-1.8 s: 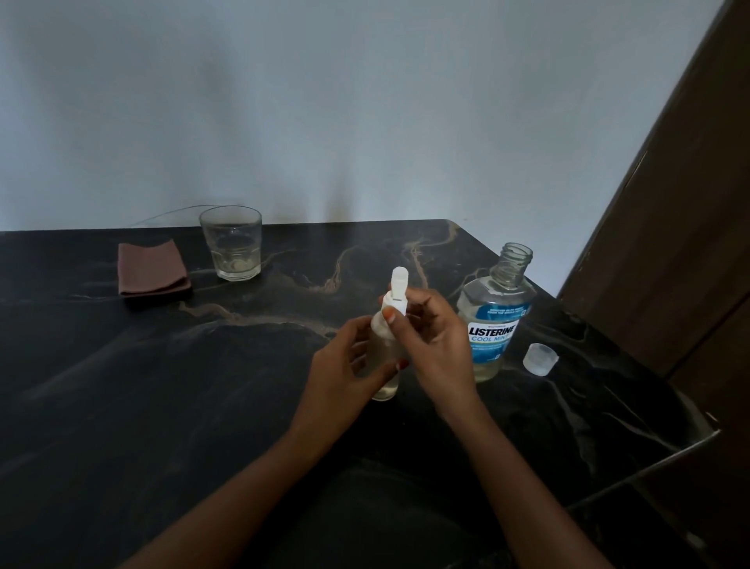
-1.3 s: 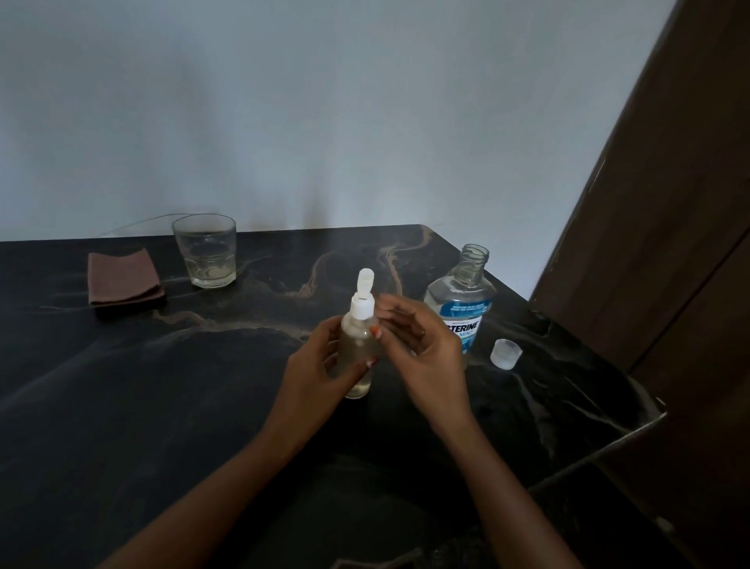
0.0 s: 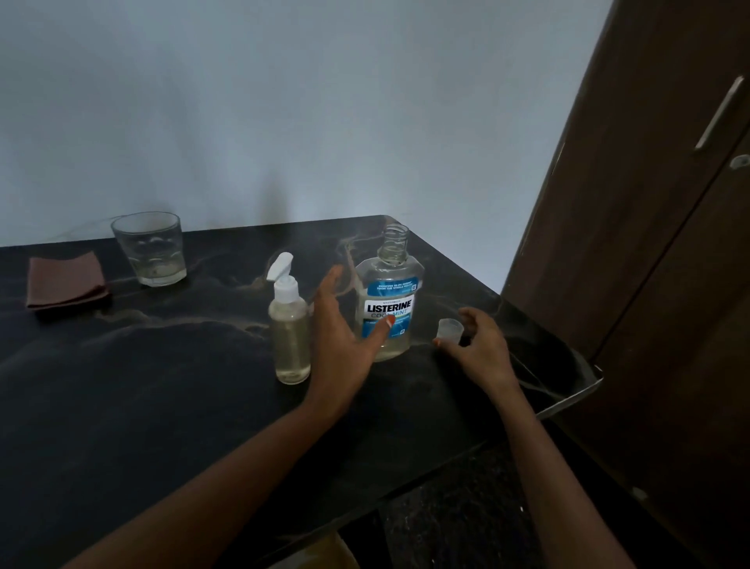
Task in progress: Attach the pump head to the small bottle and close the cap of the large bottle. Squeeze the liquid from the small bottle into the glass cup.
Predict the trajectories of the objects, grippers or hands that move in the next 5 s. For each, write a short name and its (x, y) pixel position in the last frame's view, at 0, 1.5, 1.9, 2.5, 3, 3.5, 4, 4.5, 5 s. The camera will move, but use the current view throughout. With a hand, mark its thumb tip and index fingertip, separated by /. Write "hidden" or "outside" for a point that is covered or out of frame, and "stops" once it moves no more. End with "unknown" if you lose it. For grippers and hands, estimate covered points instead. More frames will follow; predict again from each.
translucent bottle cap: (449, 332) (399, 222) (393, 234) stops
left hand: (388, 322)/(343, 265) (387, 325)/(373, 299) (387, 326)/(374, 298) (388, 325)/(374, 297) (389, 325)/(375, 296) (388, 326)/(375, 297) (388, 326)/(377, 301) (380, 327)/(359, 288) (361, 370)/(353, 335)
right hand: (434, 338)/(457, 306) (400, 239)/(392, 194) (392, 249)/(386, 207) (391, 237)/(395, 218) (391, 243)/(390, 218) (395, 242)/(392, 214) (386, 247)/(395, 217) (396, 271)/(418, 232) (384, 330)/(394, 308)

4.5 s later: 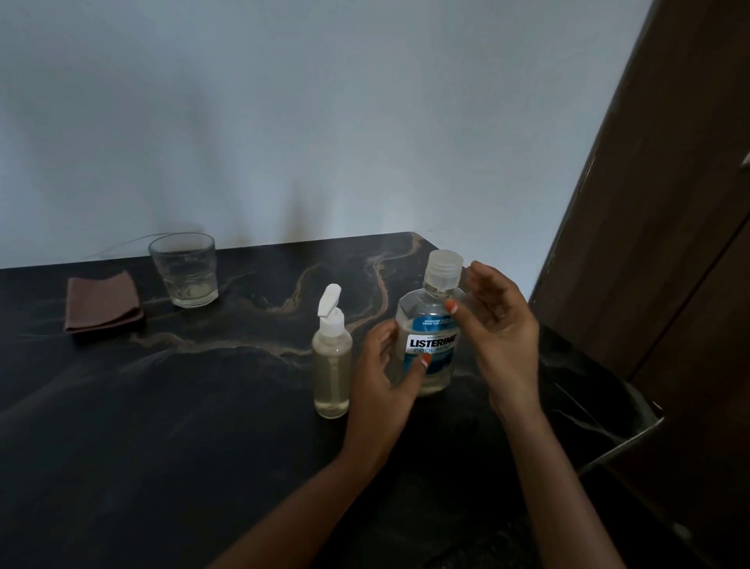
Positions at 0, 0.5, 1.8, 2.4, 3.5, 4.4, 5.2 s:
clear glass cup: (186, 270) (186, 270) (186, 270) (188, 266) (161, 361) (178, 425) (180, 423)
left hand: (425, 360)/(404, 318) (411, 410)/(406, 375) (156, 313)/(136, 291) (190, 261)/(164, 244) (168, 372)/(129, 331) (182, 456)/(137, 375) (170, 470)/(200, 357)
right hand: (446, 302)/(472, 263) (436, 367)/(450, 345) (185, 316)/(226, 284) (178, 293)/(207, 259) (152, 407)/(194, 343) (185, 480)/(200, 390) (307, 375)/(328, 265)

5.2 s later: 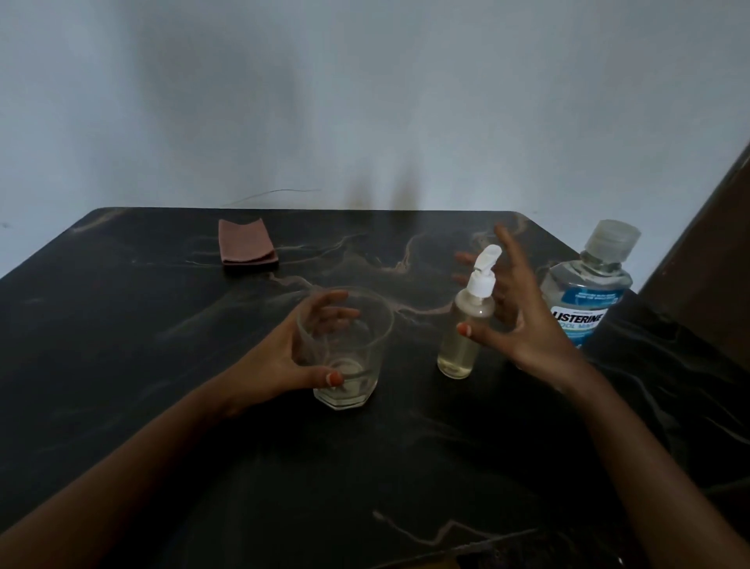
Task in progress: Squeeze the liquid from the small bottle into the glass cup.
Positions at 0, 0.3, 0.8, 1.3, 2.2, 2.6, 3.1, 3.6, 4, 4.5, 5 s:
small clear bottle: (465, 333) (450, 334) (428, 354) (436, 357) (435, 359) (434, 358) (435, 359) (436, 359) (438, 354) (438, 349) (444, 346)
white pump head: (484, 272) (465, 271) (434, 275) (423, 289) (420, 294) (417, 288) (420, 289) (418, 294) (435, 282) (453, 283) (463, 282)
left hand: (351, 382)/(351, 297) (353, 378)/(350, 295) (354, 384)/(350, 295) (353, 383)/(350, 294) (349, 383)/(349, 295) (346, 381)/(349, 295) (353, 380)/(349, 295) (346, 382)/(348, 296) (353, 386)/(349, 298) (354, 379)/(347, 293) (365, 399)/(328, 287)
right hand: (450, 328)/(491, 223) (425, 328)/(476, 226) (399, 319)/(434, 234) (397, 321)/(411, 264) (393, 323)/(408, 271) (398, 321)/(410, 255) (400, 325)/(409, 263) (402, 327)/(407, 279) (408, 320)/(437, 245) (418, 316)/(427, 285) (440, 334)/(467, 282)

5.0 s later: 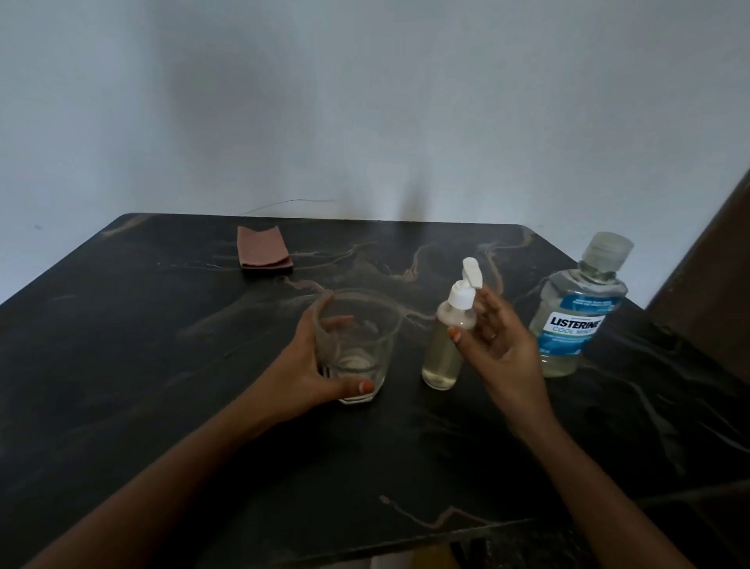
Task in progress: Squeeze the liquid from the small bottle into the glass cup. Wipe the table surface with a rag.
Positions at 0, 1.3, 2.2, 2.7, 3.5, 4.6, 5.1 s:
small clear bottle: (449, 345) (402, 252) (387, 228) stops
white pump head: (466, 284) (409, 206) (391, 188) stops
Listerine bottle: (575, 316) (575, 316) (575, 316) (575, 316) (575, 316) (499, 258) (457, 217)
translucent bottle cap: (607, 251) (607, 251) (607, 251) (607, 251) (607, 251) (518, 204) (468, 174)
clear glass cup: (356, 347) (347, 254) (333, 224) stops
left hand: (374, 392)/(341, 288) (365, 275)/(340, 250) (348, 239)/(327, 224) (343, 256)/(320, 236) (453, 321)/(439, 284) (485, 297)/(479, 275) (446, 249)/(440, 230)
right hand: (445, 334)/(470, 285) (389, 271)/(407, 253) (377, 244)/(394, 232) (381, 267)/(392, 253) (501, 365)/(509, 359) (490, 298)/(499, 277) (449, 250)/(460, 235)

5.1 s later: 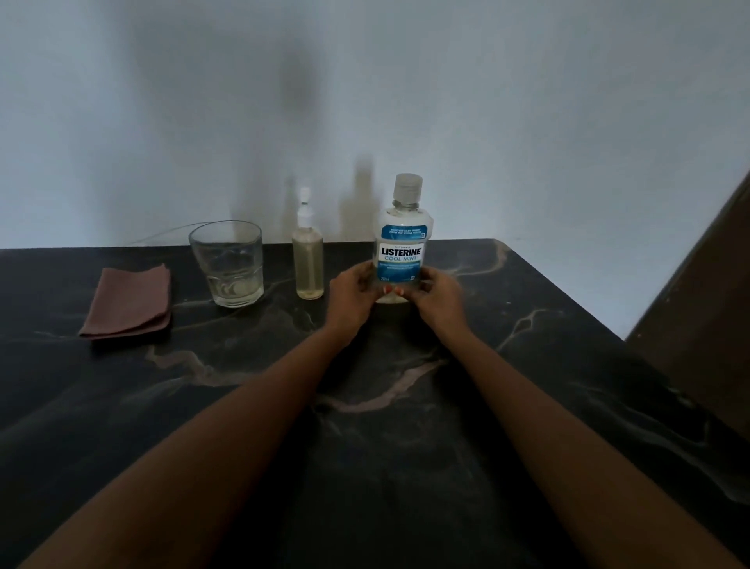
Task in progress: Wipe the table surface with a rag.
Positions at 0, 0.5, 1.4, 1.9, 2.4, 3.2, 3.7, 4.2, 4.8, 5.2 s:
folded pink rag: (129, 303) (129, 303) (129, 303) (129, 303) (125, 300) (166, 360) (307, 558) outside outside (421, 567)
left hand: (389, 287)/(382, 260) (386, 278)/(376, 252) (324, 297)/(305, 265) (137, 312)/(132, 287) (89, 303)/(81, 296) (131, 383)/(126, 363) outside outside (97, 494)/(124, 442) (104, 498)/(134, 438)
right hand: (396, 287)/(411, 264) (394, 280)/(410, 257) (380, 308)/(385, 293) (215, 325)/(225, 309) (139, 306)/(166, 301) (199, 375)/(197, 384) outside/(350, 524) outside/(317, 502) outside/(278, 498) outside/(382, 485)

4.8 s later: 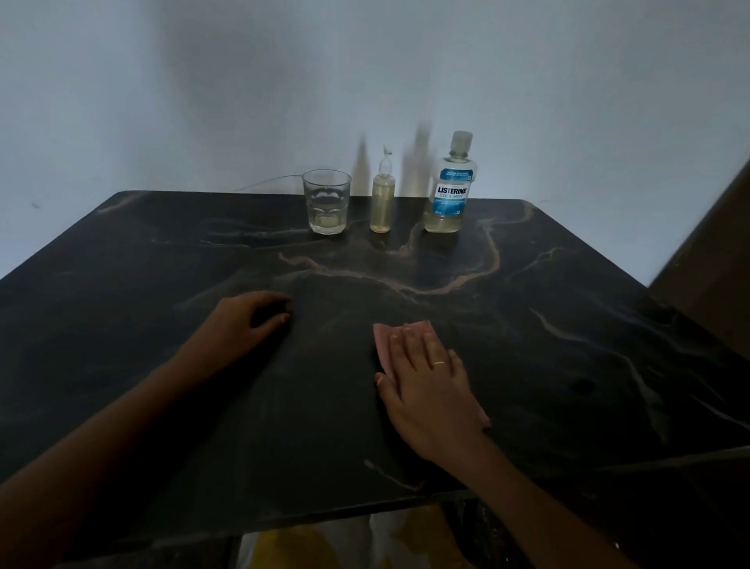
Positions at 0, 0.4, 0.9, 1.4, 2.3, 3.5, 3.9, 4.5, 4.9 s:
folded pink rag: (416, 361) (477, 359) (566, 360) (369, 372) (473, 307) (420, 275) (323, 286) (332, 386) (438, 312)
left hand: (285, 315)/(292, 292) (286, 320)/(294, 294) (286, 321)/(295, 295) (286, 321)/(295, 296) (286, 322)/(295, 298) (276, 306)/(286, 289) (253, 282)/(255, 261) (257, 291)/(262, 276) (264, 296)/(272, 284)
right hand: (378, 366)/(392, 320) (459, 362)/(454, 317) (532, 349)/(536, 317) (342, 380)/(340, 334) (454, 302)/(457, 276) (403, 273)/(413, 251) (300, 292)/(294, 266) (328, 414)/(299, 371) (411, 314)/(405, 283)

